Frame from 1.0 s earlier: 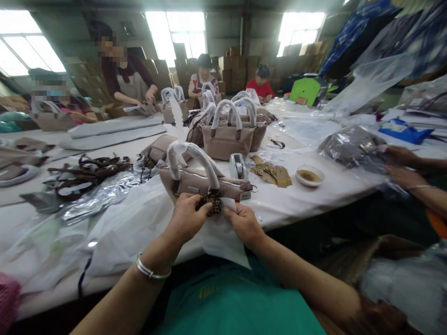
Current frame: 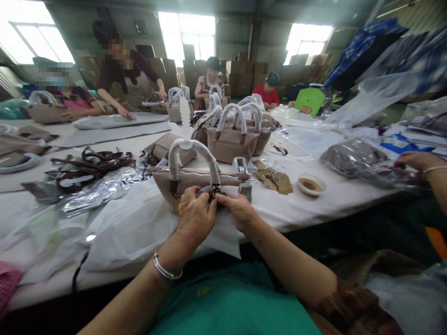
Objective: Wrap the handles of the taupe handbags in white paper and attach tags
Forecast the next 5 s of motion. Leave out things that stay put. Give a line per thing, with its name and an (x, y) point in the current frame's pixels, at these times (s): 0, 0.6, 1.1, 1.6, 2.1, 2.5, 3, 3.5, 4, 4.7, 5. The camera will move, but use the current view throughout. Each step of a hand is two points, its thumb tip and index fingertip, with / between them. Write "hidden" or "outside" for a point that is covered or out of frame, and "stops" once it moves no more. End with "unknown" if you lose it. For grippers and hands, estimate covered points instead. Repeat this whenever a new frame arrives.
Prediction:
white wrapping paper sheet: (222, 229) (213, 225) (216, 221) (218, 213) (215, 214) (219, 215) (223, 217) (222, 234) (220, 237) (217, 226) (215, 233)
left hand: (216, 201)/(211, 201) (198, 201)/(198, 207) (208, 204)/(206, 206) (215, 209)/(212, 201) (200, 198)/(205, 203) (220, 201)/(220, 208) (221, 199)/(221, 203) (222, 201)/(221, 202) (221, 202)/(220, 205) stops
right hand: (217, 196)/(216, 193) (216, 198)/(216, 195) (216, 199)/(217, 202) (223, 195)/(217, 199) (221, 198)/(220, 201) (220, 199)/(220, 204) (245, 233)/(230, 220) (250, 253)/(246, 260) (223, 209)/(217, 204) (215, 232)/(210, 230) (216, 197)/(220, 209)

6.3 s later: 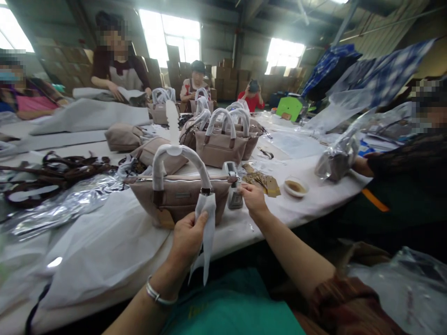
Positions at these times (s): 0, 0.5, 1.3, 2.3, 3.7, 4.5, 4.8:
white wrapping paper sheet: (205, 231) (204, 233) (202, 226) (203, 227) (209, 241) (208, 239) (208, 235)
left hand: (208, 213)/(208, 222) (206, 213)/(207, 221) (204, 214)/(207, 222) (206, 213)/(207, 223) (209, 248)/(212, 247) stops
right hand: (239, 189)/(238, 191) (239, 205)/(240, 210) (202, 205)/(206, 211) (208, 206)/(210, 209) (217, 220)/(219, 233) (212, 247)/(208, 241) (247, 186)/(244, 191)

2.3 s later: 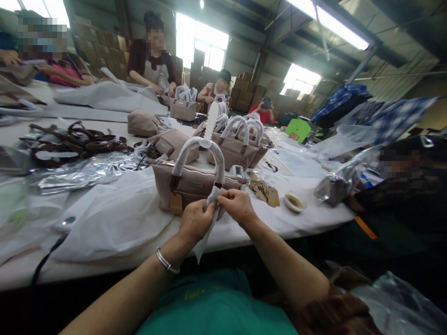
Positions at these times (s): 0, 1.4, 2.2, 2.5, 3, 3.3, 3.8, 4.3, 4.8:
white wrapping paper sheet: (211, 216) (214, 228) (213, 228) (213, 225) (212, 223) (212, 220) (212, 213) (209, 215) (210, 219)
left hand: (217, 203)/(215, 213) (214, 234)/(215, 236) (214, 236)/(213, 238) (214, 233)/(212, 236) (212, 232)/(210, 234) (208, 231)/(207, 238) (207, 232)/(206, 239) (202, 234)/(199, 224) (201, 233)/(203, 225)
right hand: (218, 198)/(219, 201) (226, 211)/(224, 224) (215, 235)/(211, 230) (253, 189)/(250, 193) (245, 198)/(243, 201) (245, 204)/(245, 207) (203, 229)/(203, 237) (201, 225)/(205, 235) (206, 231)/(203, 235)

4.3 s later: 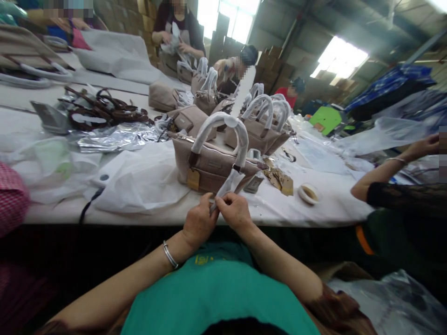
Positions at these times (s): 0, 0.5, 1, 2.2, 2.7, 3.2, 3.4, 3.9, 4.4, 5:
taupe handbag: (213, 167) (213, 167) (213, 167) hidden hidden (345, 180) stops
white wrapping paper sheet: (227, 189) (227, 192) (228, 198) hidden hidden (368, 170) (368, 170) hidden hidden hidden
taupe handbag: (257, 136) (257, 136) (257, 136) (257, 136) (257, 136) (257, 136) (258, 138) (257, 124) (243, 142) (221, 171)
right hand: (217, 197)/(220, 207) (222, 203)/(219, 206) (230, 204)/(232, 209) (255, 202)/(250, 202) (367, 173)/(343, 178) unknown

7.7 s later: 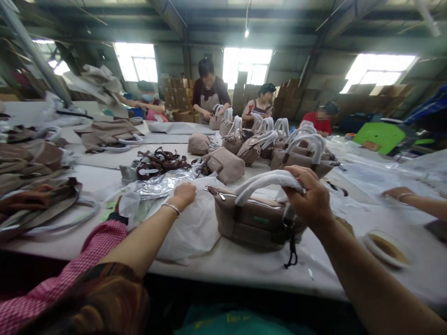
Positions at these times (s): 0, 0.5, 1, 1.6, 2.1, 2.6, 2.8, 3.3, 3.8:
white serrated plastic tie: hidden (195, 187) (239, 194) (270, 247) (270, 217) (266, 189) (272, 186) (269, 180) (268, 181)
left hand: (196, 194)/(194, 194) (192, 185)/(191, 188) (234, 176)/(226, 184) (296, 203)/(289, 170) (290, 182)/(274, 184) (274, 173)/(265, 186) unknown
right hand: (283, 184)/(283, 171) (288, 205)/(293, 177) (247, 213)/(256, 181) (278, 222)/(274, 230) (286, 190)/(279, 193) (281, 210)/(279, 194) (293, 214)/(285, 186) (282, 182)/(279, 170) (281, 177)/(278, 175)

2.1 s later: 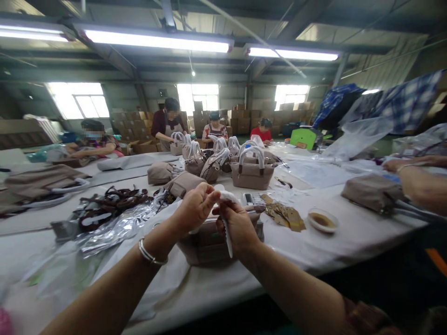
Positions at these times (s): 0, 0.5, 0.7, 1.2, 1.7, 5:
white serrated plastic tie: (226, 228) (213, 204) (213, 200) (215, 195) (213, 197) (220, 185)
left hand: (220, 193)/(214, 198) (208, 190)/(206, 202) unknown
right hand: (219, 201)/(219, 205) (216, 220)/(214, 206) (218, 221)/(210, 199) (212, 196)/(214, 186) (211, 192)/(213, 190) (289, 194)/(287, 196)

